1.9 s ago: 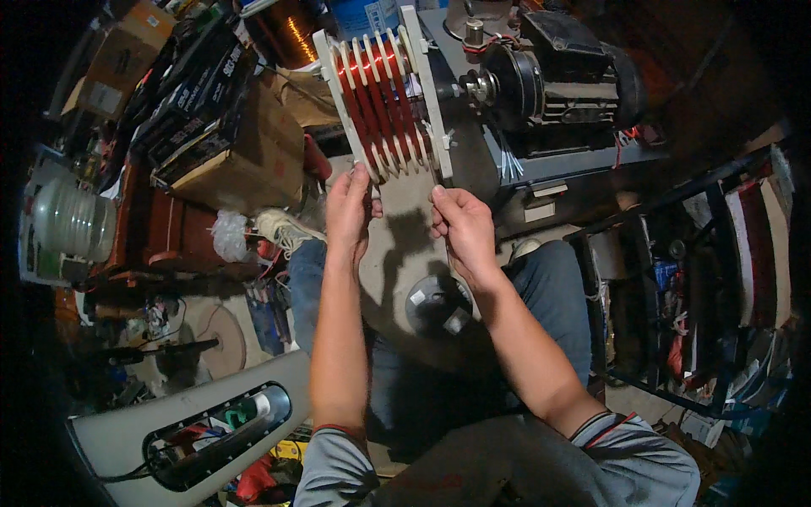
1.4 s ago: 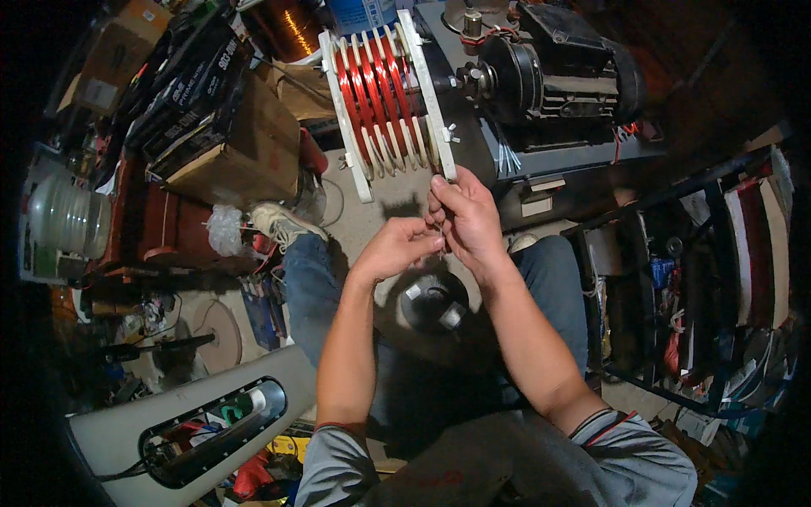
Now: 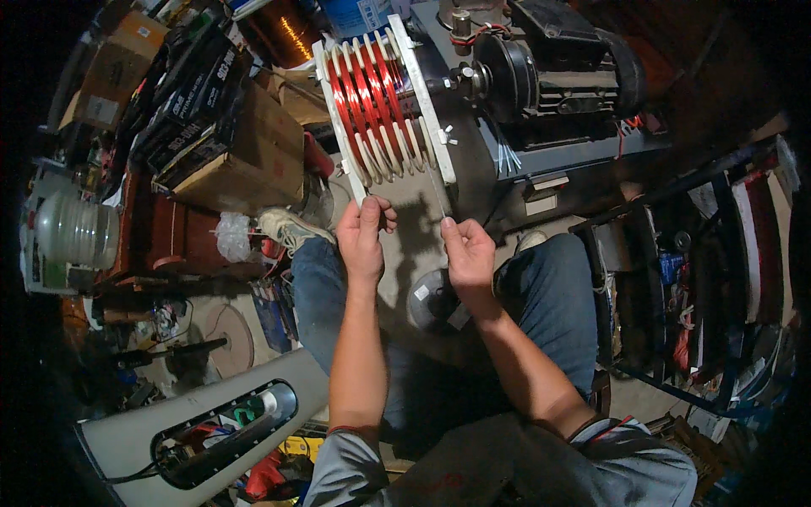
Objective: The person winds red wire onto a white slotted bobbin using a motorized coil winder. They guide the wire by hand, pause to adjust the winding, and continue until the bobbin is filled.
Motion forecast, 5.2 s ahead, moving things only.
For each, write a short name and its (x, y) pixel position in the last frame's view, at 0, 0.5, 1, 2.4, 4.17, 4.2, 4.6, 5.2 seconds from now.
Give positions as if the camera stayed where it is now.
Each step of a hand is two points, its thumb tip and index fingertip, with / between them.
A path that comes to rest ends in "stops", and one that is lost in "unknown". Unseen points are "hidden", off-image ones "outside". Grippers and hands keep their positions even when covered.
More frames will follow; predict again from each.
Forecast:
left hand: (367, 201)/(383, 205) (441, 211)/(459, 217) stops
right hand: (448, 224)/(448, 243) (448, 222)/(439, 226) stops

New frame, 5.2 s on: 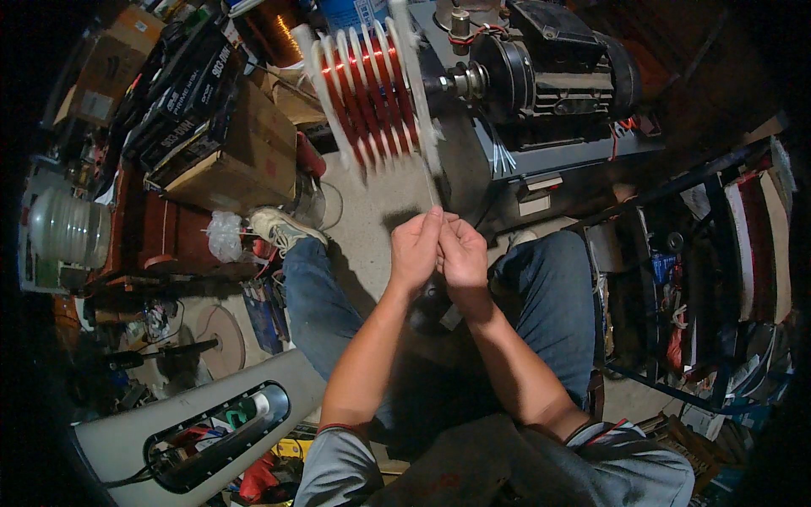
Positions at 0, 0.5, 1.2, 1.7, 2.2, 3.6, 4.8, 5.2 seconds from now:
thin wire guide tube with feed wire: (431, 188) (430, 182) (427, 181) (424, 182) (424, 181) (422, 182) (442, 215) (441, 216)
left hand: (435, 211)/(451, 220) (433, 205)/(448, 215) (432, 201)/(446, 212) (431, 201)/(445, 212) (431, 201)/(444, 211) (429, 202)/(443, 211) (363, 191)/(375, 190) (366, 191)/(376, 192)
right hand: (442, 221)/(429, 223) (440, 213)/(426, 220) (438, 212)/(424, 220) (436, 212)/(423, 218) (438, 209)/(430, 222) (435, 212)/(423, 219) (447, 236)/(446, 252) (446, 240)/(444, 253)

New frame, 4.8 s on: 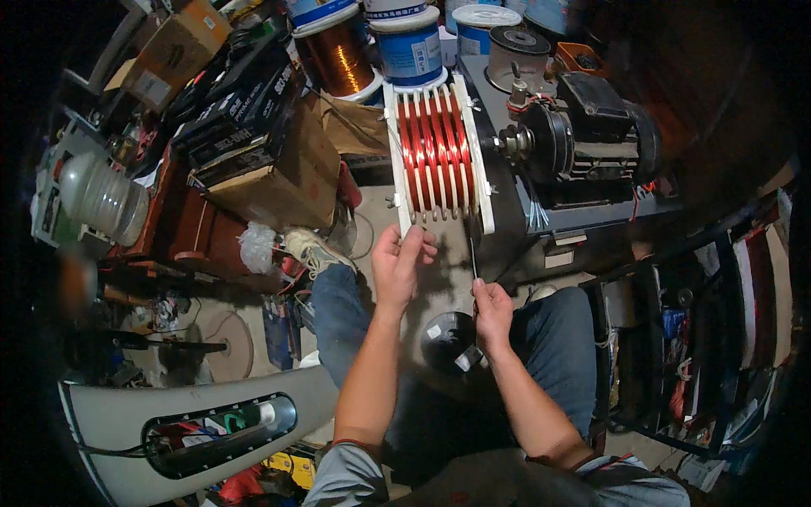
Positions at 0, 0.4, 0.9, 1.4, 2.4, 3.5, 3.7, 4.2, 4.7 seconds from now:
thin wire guide tube with feed wire: (475, 260) (474, 260) (474, 263) (474, 266) (473, 266) (473, 267) (473, 268) (475, 267) (478, 295)
left hand: (413, 229)/(421, 230) (415, 229)/(422, 231) (419, 230)/(423, 231) (421, 226)/(424, 224) (420, 225)/(423, 224) (421, 225)/(423, 223) (420, 225)/(423, 223) (421, 224)/(422, 221) (407, 227)/(415, 197)
right hand: (478, 280)/(475, 294) (475, 283)/(472, 295) (477, 283)/(475, 298) (477, 285)/(475, 300) (476, 287)/(474, 299) (476, 288)/(473, 300) (476, 287)/(475, 301) (477, 290)/(473, 300) (481, 308)/(481, 320)

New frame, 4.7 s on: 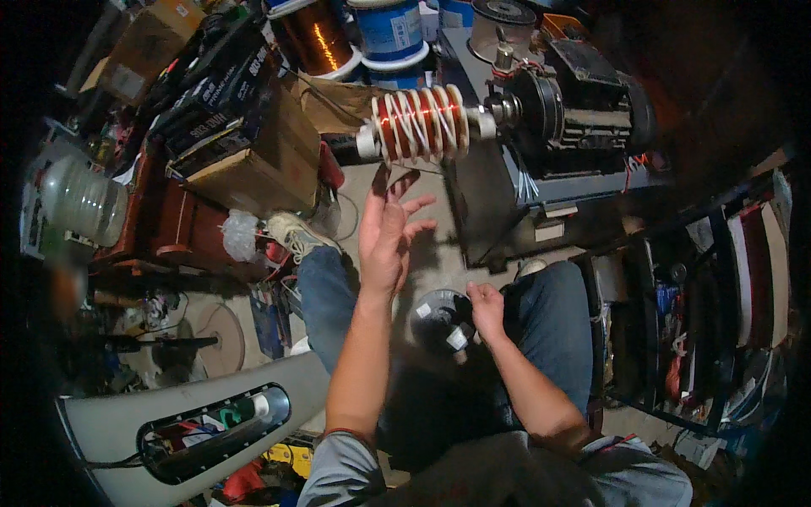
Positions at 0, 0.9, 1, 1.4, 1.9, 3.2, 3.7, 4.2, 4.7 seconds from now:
white slotted bobbin with red wire coils: (421, 124) (399, 117) (404, 111) (385, 108) (402, 116) (425, 118) (418, 121) (409, 110) (413, 120)
thin wire guide tube with feed wire: (466, 271) (464, 301) (467, 301) (459, 305) (466, 300) (459, 258) (453, 242) (456, 248) (456, 248)
left hand: (388, 202)/(395, 171) (385, 182)/(390, 174) (386, 179)/(391, 172) (381, 170)/(381, 160) (386, 187)/(389, 187) (435, 85)/(419, 46) (445, 100)/(433, 52) (428, 99)/(417, 53) (427, 114)/(416, 62)
right hand: (470, 284)/(471, 297) (468, 311)/(474, 323) (466, 312)/(472, 322) (464, 320)/(468, 322) (466, 310)/(471, 319) (463, 275)/(465, 290) (454, 247)/(457, 243) (571, 281)/(570, 276) (643, 181)/(639, 181)

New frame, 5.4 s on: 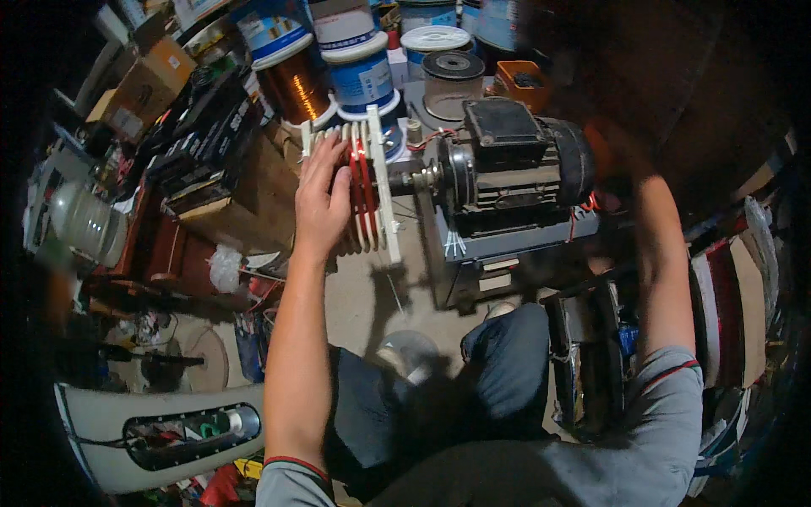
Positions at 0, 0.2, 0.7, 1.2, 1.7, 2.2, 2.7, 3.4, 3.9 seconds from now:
short thin tie wire: hidden hidden (596, 95) (409, 174) (385, 171) (381, 173) (381, 169) (389, 173) (387, 180)
left hand: (345, 171)/(345, 143) (336, 176)/(338, 148) (333, 181)/(338, 155) (347, 174)/(355, 156) (349, 173)/(360, 156) (360, 176)/(365, 161) (370, 186)/(370, 176) (375, 185)/(370, 174) (369, 180)/(366, 171)
right hand: (589, 127)/(588, 107) (592, 120)/(590, 97) (595, 106)/(593, 102) (413, 175)/(421, 176) (383, 175)/(390, 177) (384, 176)/(392, 175) (391, 183)/(393, 161) (392, 170)/(401, 162) (396, 179)/(398, 163)

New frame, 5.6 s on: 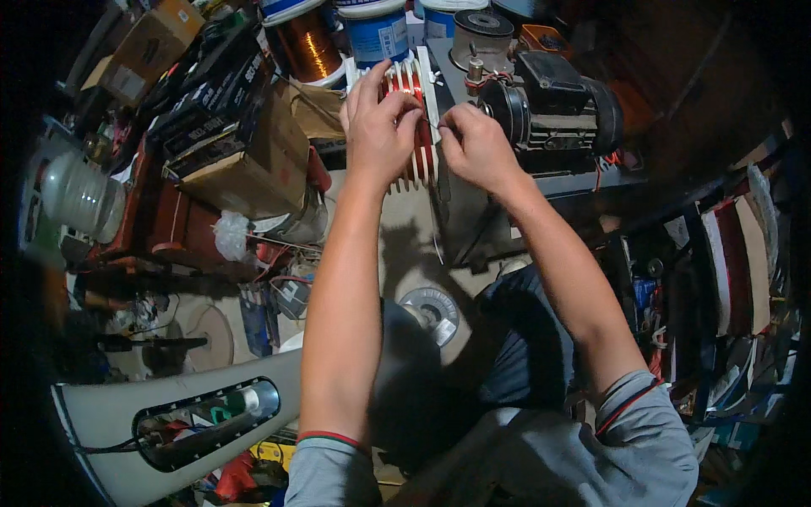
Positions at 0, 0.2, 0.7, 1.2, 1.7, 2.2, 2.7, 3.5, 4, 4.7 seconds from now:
white slotted bobbin with red wire coils: (397, 124) (398, 125) (397, 124) (402, 122) (398, 122) (419, 121) (392, 126) stops
short thin tie wire: (432, 122) (428, 120) (416, 117) (430, 119) stops
left hand: (418, 115)/(413, 105) (416, 102)/(411, 75) (378, 89)/(356, 67) (374, 90)/(353, 74) (374, 89)/(355, 75) (378, 95)/(360, 80) (372, 119)/(352, 101) (364, 121)/(346, 106) unknown
right hand: (445, 128)/(448, 123) (442, 126)/(442, 120) (438, 127)/(419, 120) (433, 122)/(442, 129) (436, 122)/(445, 128) (637, 68)/(641, 67) (604, 93)/(608, 87) (618, 91)/(621, 78) (613, 92)/(617, 64) (636, 87)/(636, 81)

